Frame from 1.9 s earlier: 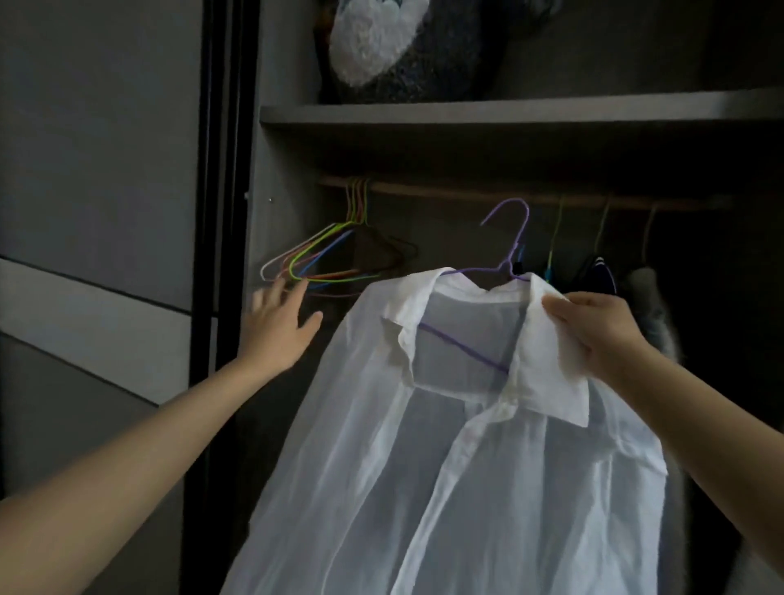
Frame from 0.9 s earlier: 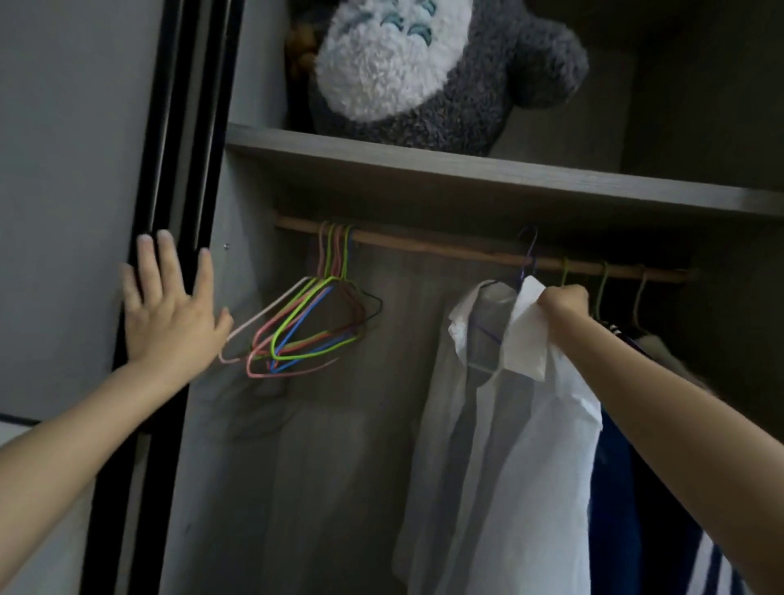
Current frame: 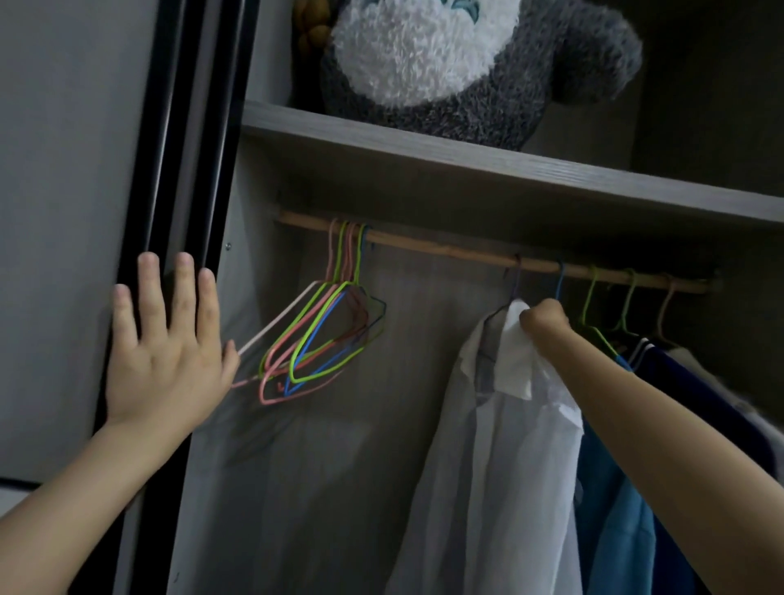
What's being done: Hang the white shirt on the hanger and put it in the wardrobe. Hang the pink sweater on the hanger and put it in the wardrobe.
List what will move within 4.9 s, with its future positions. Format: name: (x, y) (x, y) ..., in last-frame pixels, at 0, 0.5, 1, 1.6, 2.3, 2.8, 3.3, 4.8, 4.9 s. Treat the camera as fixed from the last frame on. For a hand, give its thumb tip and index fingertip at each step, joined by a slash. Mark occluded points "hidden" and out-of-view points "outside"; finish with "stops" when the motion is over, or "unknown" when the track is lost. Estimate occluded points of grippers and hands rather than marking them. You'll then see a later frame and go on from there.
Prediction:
white shirt: (502, 454) (489, 502) (489, 502) (489, 502) (489, 502) hidden hidden hidden hidden
green hanger: (333, 325) (333, 325) (338, 320) (439, 306) outside hidden hidden hidden hidden
left hand: (226, 325)/(199, 258) (227, 332)/(197, 262) (221, 341)/(193, 267) (222, 339)/(198, 268) outside/(742, 432) unknown
right hand: (529, 315)/(534, 318) (401, 333)/(405, 360) (310, 340)/(310, 358) (427, 329)/(425, 353) unknown

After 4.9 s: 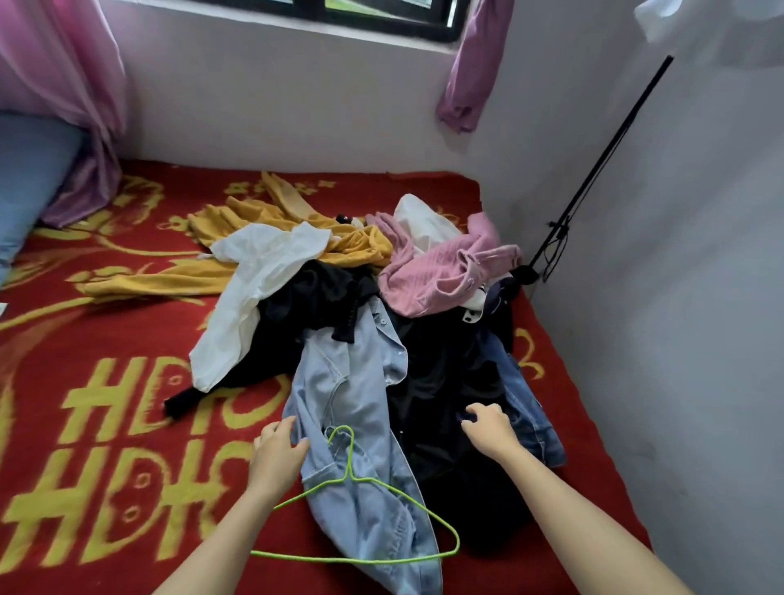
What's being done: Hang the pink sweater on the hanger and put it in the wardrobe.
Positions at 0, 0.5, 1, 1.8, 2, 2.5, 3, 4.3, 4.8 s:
pink knit sweater: (441, 270) (441, 270) (441, 270) (489, 266) (502, 281) (392, 357) (101, 339) (120, 498) (124, 504)
left hand: (303, 439)/(293, 417) (312, 363)/(296, 348) (308, 408)/(291, 394) (434, 366)/(413, 319) (475, 332)/(450, 296) (317, 341)/(342, 342) outside (33, 576)/(42, 512) outside/(66, 559)
right hand: (466, 417)/(469, 403) (464, 327)/(462, 315) (442, 306)/(445, 289) (476, 303)/(486, 320) (480, 323)/(494, 348) (457, 360)/(456, 299) (171, 119)/(177, 131) (252, 446)/(259, 432) (335, 508)/(358, 480)

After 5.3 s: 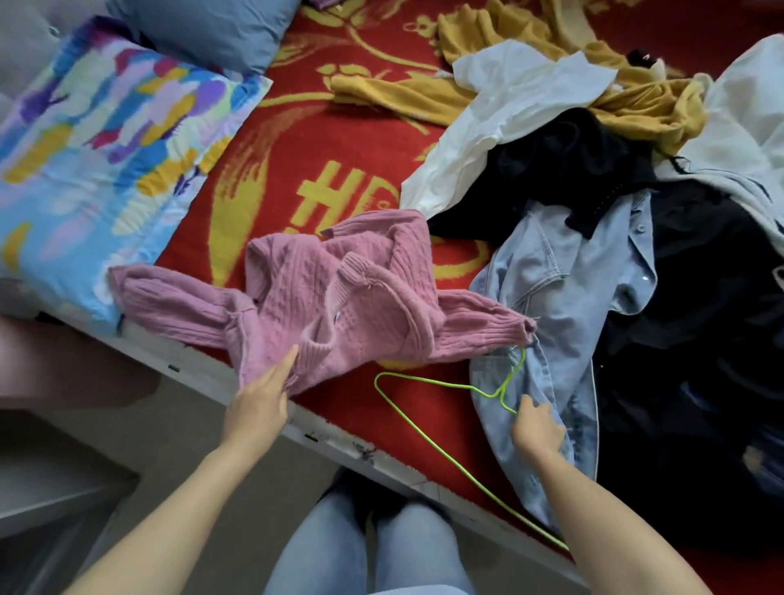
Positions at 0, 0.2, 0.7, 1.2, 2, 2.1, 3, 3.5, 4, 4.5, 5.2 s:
green hanger: (484, 429) (487, 435) (527, 345) (471, 231) (346, 255) (337, 271) (265, 280) (219, 266) (180, 231) (166, 204) (25, 85)
pink knit sweater: (337, 307) (335, 312) (318, 313) (287, 315) (256, 314) (256, 315) (235, 326) (190, 330) (167, 312) (197, 304) (86, 278)
left hand: (278, 397)/(291, 345) (275, 424)/(300, 364) (254, 391)/(283, 339) (214, 400)/(265, 344) (194, 368)/(220, 325) (190, 348)/(209, 314) (216, 312)/(203, 287) (162, 289)/(168, 266) (104, 240)/(98, 206) (110, 224)/(104, 186) outside
right hand: (527, 416)/(526, 407) (505, 417)/(506, 409) (559, 322)/(549, 324) (478, 200)/(467, 187) (330, 255)/(328, 254) (332, 266)/(330, 265) (262, 276)/(256, 290) (237, 264)/(250, 274) (425, 191)/(408, 214) (313, 280)/(322, 259) (172, 241)/(236, 262)

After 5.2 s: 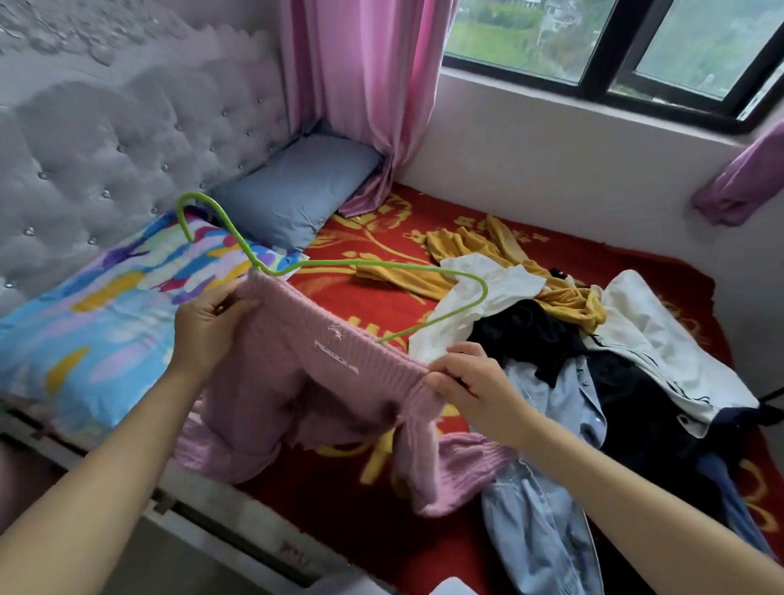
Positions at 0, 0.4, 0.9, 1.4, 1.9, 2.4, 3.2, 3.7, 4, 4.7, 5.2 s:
green hanger: (294, 282) (297, 262) (410, 249) (430, 231) (466, 171) (81, 181) hidden hidden hidden hidden hidden
pink knit sweater: (318, 386) (361, 383) (372, 377) (383, 372) (404, 347) (219, 418) hidden hidden hidden hidden hidden
left hand: (251, 299)/(249, 277) (266, 278)/(265, 264) (359, 252)/(359, 228) (287, 243)/(297, 227) (279, 194)/(297, 170) outside unknown
right hand: (421, 367)/(426, 380) (515, 302)/(523, 303) (476, 279)/(454, 259) (473, 244)/(485, 253) (500, 183)/(516, 219) (193, 180)/(242, 208) unknown

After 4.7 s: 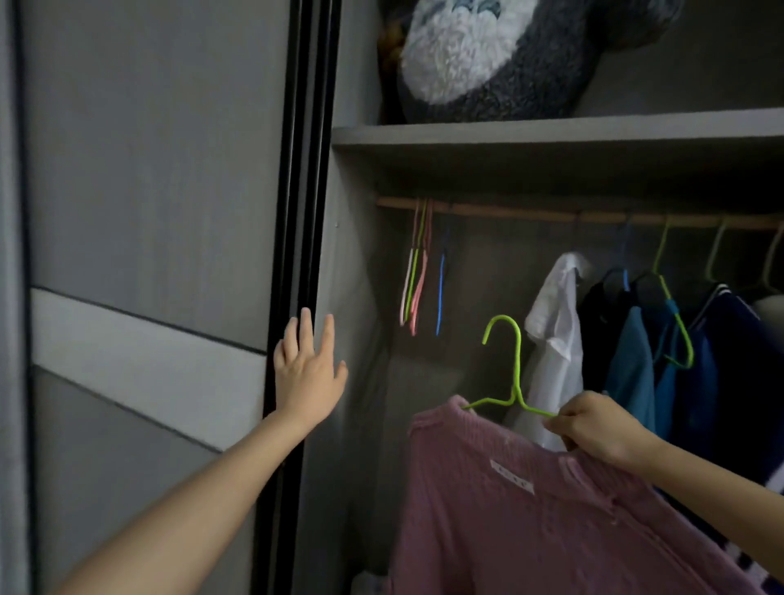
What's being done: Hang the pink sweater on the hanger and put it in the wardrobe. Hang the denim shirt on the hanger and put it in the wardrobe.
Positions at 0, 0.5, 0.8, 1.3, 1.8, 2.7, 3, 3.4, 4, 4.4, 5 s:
green hanger: (514, 405) (513, 301) (503, 261) (521, 233) (501, 245) (501, 245) (501, 245) hidden hidden hidden hidden
pink knit sweater: (527, 528) (484, 427) (461, 369) (469, 348) (457, 371) (457, 371) (457, 371) hidden hidden hidden hidden
blue hanger: (441, 282) (441, 282) (441, 282) (441, 282) (441, 282) (480, 271) (597, 333) hidden hidden hidden hidden
left hand: (342, 356)/(323, 308) (337, 301)/(333, 258) (339, 294)/(337, 259) (335, 290)/(330, 258) (334, 290)/(328, 259) (337, 297)/(332, 266) (465, 339)/(455, 296) outside unknown
right hand: (545, 421)/(574, 445) (539, 313)/(545, 318) (528, 268)/(526, 275) (525, 241)/(532, 252) (482, 260)/(494, 254) (501, 273)/(506, 283) (703, 348)/(694, 358) unknown

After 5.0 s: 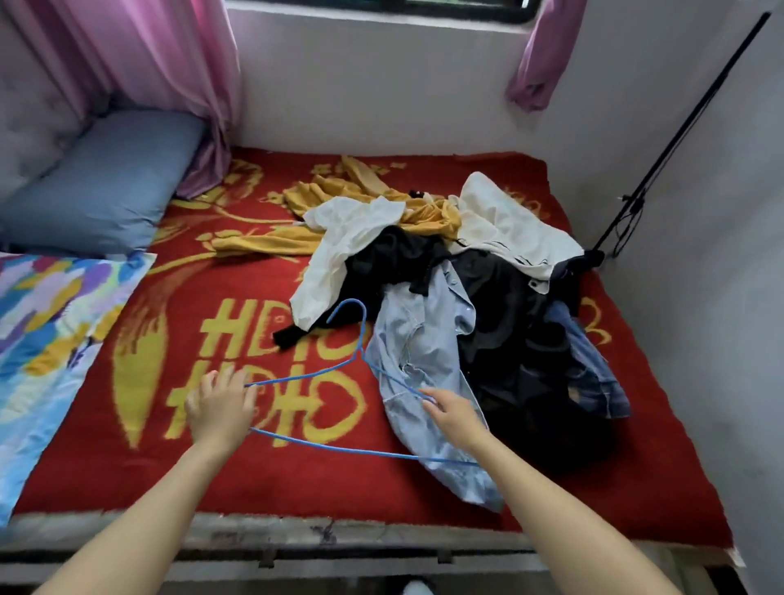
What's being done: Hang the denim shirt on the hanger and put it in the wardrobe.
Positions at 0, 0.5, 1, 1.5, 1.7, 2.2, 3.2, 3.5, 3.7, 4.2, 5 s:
blue hanger: (355, 399) (337, 397) stops
light blue denim shirt: (426, 374) (432, 374) (430, 374) (458, 340) (499, 295) (561, 151) (508, 388) (508, 388) (503, 387) (494, 382) (483, 392)
left hand: (254, 388)/(244, 377) (328, 417)/(307, 388) (340, 434)/(321, 408) (401, 403)/(379, 367) (449, 374)/(418, 310) (494, 200)/(502, 164) (387, 406)/(381, 384) (353, 447)/(344, 428) (344, 471)/(334, 456) (401, 437)/(391, 470) (354, 407)/(363, 398)
right hand: (423, 404)/(421, 395) (466, 416)/(481, 412) (488, 445)/(487, 448) (531, 333)/(532, 337) (567, 218)/(569, 229) outside (486, 405)/(489, 391) (430, 461)/(425, 438) (445, 451)/(435, 439) (470, 432)/(462, 420) (439, 401)/(443, 401)

